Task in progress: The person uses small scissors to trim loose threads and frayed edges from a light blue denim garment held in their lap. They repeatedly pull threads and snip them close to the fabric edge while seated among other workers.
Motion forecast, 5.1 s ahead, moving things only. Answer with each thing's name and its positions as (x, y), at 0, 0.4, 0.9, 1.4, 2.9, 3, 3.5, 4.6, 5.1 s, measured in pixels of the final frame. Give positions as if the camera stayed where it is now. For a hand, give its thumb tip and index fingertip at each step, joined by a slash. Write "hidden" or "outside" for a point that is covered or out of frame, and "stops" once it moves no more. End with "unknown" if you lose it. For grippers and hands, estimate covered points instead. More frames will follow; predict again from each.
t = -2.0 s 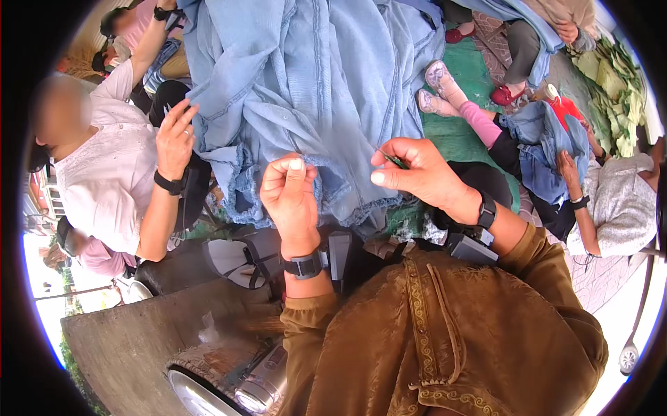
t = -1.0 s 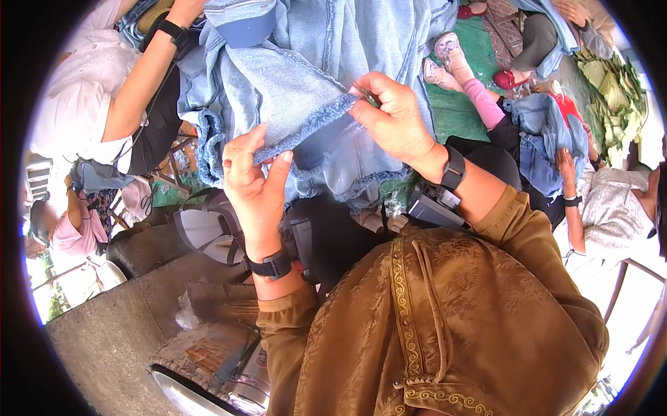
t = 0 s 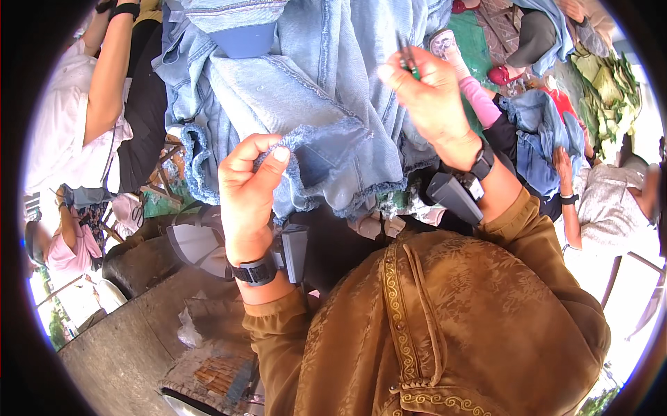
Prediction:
small green-handled thread snips: (409, 60) (348, 138) (316, 173) (315, 137) (338, 99) (340, 86) (319, 125) (384, 66) (345, 120)
light blue jeans with frayed hems: (307, 94) (319, 88) (303, 101) (298, 98) (308, 70) (301, 61) (294, 69) (292, 91) (290, 101)
left hand: (285, 153)/(282, 142) (248, 169)/(247, 158) (277, 173)/(297, 168) (275, 181)/(279, 180) (305, 177)/(273, 142) (297, 166)/(282, 146) (283, 163)/(274, 153) (219, 177)/(217, 162) (299, 168)/(247, 154)
right hand: (378, 69)/(385, 75) (340, 150)/(346, 117) (318, 179)/(324, 159) (302, 156)/(305, 151) (310, 132)/(321, 128) (309, 123)/(322, 117) (309, 136)/(298, 122) (356, 65)/(354, 79) (322, 145)/(322, 114)

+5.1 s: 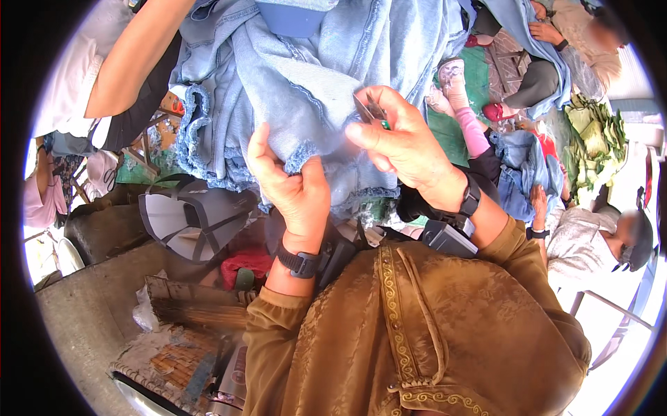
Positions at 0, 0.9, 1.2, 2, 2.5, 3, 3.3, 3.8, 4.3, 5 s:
small green-handled thread snips: (374, 114) (419, 92) (391, 187) (455, 200) (460, 194) (449, 188) (397, 204) (487, 167) (443, 161) (476, 151)
light blue jeans with frayed hems: (323, 83) (332, 100) (313, 106) (370, 115) (373, 118) (379, 130) (375, 122) (379, 131) (366, 98) (387, 90)
left hand: (309, 153)/(263, 124) (267, 161)/(260, 155) (216, 187)/(224, 184) (376, 194)/(385, 193) (376, 202)/(381, 202) (400, 210)/(402, 212) (397, 212)/(409, 205) (400, 214)/(404, 217) (380, 191)/(357, 171) (374, 165)/(380, 154)
right hand: (350, 132)/(349, 104) (389, 99)/(404, 64) (385, 198)/(400, 157) (440, 208)/(449, 192) (442, 194)/(445, 193) (442, 193)/(445, 184) (395, 219)/(399, 198) (462, 170)/(465, 170) (426, 171)/(421, 150) (450, 159)/(454, 131)

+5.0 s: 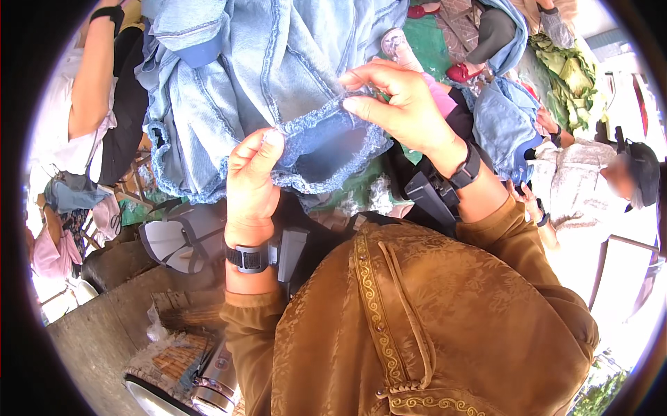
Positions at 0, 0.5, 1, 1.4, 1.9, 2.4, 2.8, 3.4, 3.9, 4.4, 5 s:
small green-handled thread snips: (373, 94) (329, 131) (333, 146) (345, 141) (410, 145) (326, 167) (335, 156) (332, 169) (336, 153) (336, 163) (347, 164)
light blue jeans with frayed hems: (271, 75) (272, 79) (273, 84) (270, 88) (263, 95) (272, 92) (266, 99) (266, 102) (259, 107) (263, 114) (257, 113)
left hand: (273, 139)/(281, 130) (312, 149)/(309, 135) (319, 156)/(315, 148) (317, 164)/(317, 154) (313, 170)/(301, 165) (321, 169)/(311, 166) (313, 180)/(309, 172) (324, 183)/(311, 179) (334, 214)/(330, 203) (301, 174)/(300, 169) (310, 181)/(301, 171)
right hand: (345, 110)/(344, 84) (329, 143)/(329, 131) (335, 153)/(335, 144) (335, 158)/(339, 149) (387, 175)/(391, 170) (344, 166)/(337, 157) (347, 155)/(349, 145) (337, 178)/(334, 161) (326, 172)/(327, 169) (326, 175)/(330, 170) (335, 177)/(335, 169)

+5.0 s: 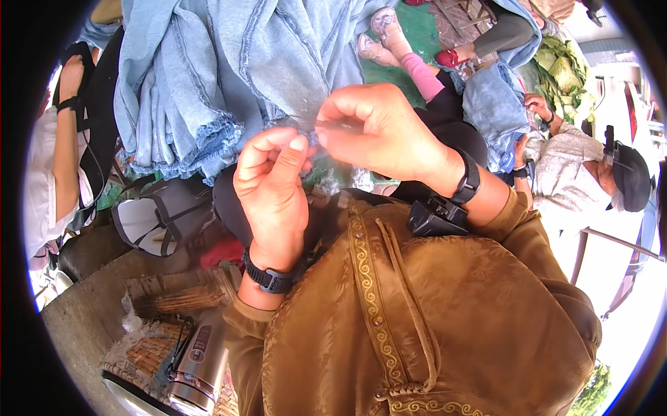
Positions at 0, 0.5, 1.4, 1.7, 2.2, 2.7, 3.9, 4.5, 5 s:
small green-handled thread snips: (340, 126) (337, 126) (328, 133) (334, 125) (336, 131) (335, 126) (335, 126) (340, 138) (387, 118)
left hand: (298, 142)/(287, 130) (301, 147)/(293, 135) (297, 145)/(289, 133) (303, 143)/(291, 125) (295, 140)/(282, 117) (297, 140)/(281, 117) (297, 145)/(283, 123) (301, 143)/(286, 121) (299, 145)/(287, 126)
right hand: (325, 139)/(326, 131) (323, 141)/(323, 131) (329, 138)/(326, 127) (317, 136)/(322, 127) (341, 145)/(346, 122) (339, 139)/(344, 121) (330, 136)/(343, 121) (335, 123)/(335, 142) (370, 89)/(359, 105)

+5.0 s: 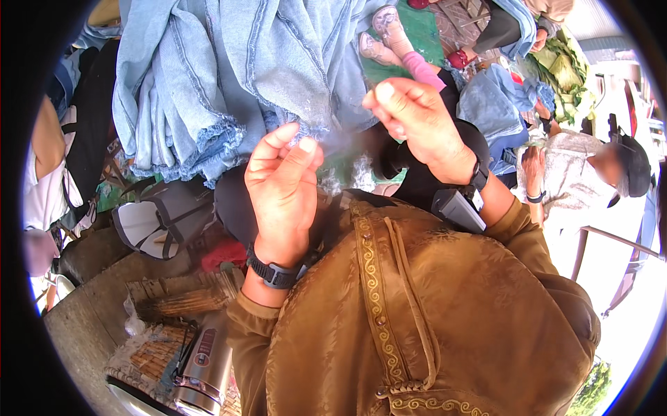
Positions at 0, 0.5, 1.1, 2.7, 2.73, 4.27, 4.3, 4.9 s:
small green-handled thread snips: (394, 116) (349, 122) (374, 66) (311, 148) (305, 148) hidden hidden (286, 100)
light blue jeans with frayed hems: (248, 64) (252, 63) (252, 64) (243, 90) (242, 90) (218, 87) (218, 87) (222, 83)
left hand: (304, 145)/(291, 126) (325, 144)/(312, 113) (302, 137)/(311, 125) (261, 169)/(262, 164) (259, 169)/(260, 164) (241, 157)/(245, 154) stops
right hand: (376, 87)/(364, 103) (330, 132)/(335, 128) (342, 95)/(349, 101) (304, 156)/(300, 150) (304, 157)/(301, 147) (288, 135)/(290, 120) (288, 135)/(291, 120) (296, 126)/(292, 90)

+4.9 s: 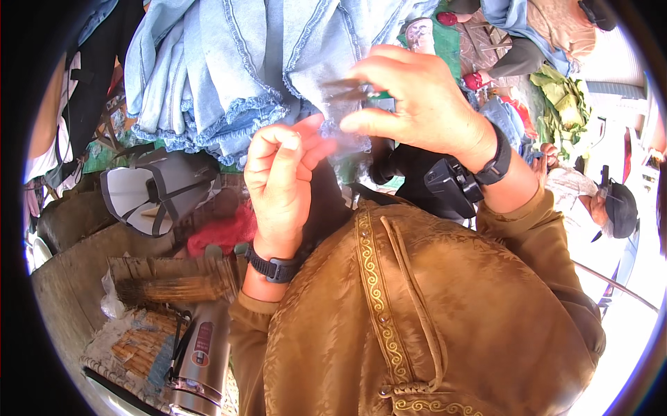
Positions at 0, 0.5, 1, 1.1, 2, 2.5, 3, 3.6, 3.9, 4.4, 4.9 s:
small green-handled thread snips: (352, 90) (372, 112) (382, 120) (381, 119) (375, 158) (383, 171) (374, 122) (372, 122) (383, 106) (366, 108) (392, 119)
light blue jeans with frayed hems: (286, 52) (295, 45) (310, 48) (308, 50) (307, 55) (311, 54) (298, 38) (334, 32) (339, 32) (344, 33) (326, 33)
left hand: (289, 139)/(294, 137) (333, 144)/(317, 118) (300, 154)/(291, 147) (344, 169)/(348, 156) (308, 141)/(316, 140) (293, 140)/(310, 142) (214, 120)/(241, 117) (314, 126)/(319, 122) (329, 130)/(332, 125) (340, 129)/(341, 131) (284, 115)/(324, 99)
right hand: (356, 119)/(361, 83) (367, 126)/(371, 104) (380, 129)/(386, 113) (379, 131)/(386, 113) (376, 173)/(389, 139) (374, 173)/(384, 149) (374, 131)/(378, 112) (370, 135)/(373, 118) (366, 121)/(370, 123) (365, 125)/(362, 115) (376, 139)/(382, 109)

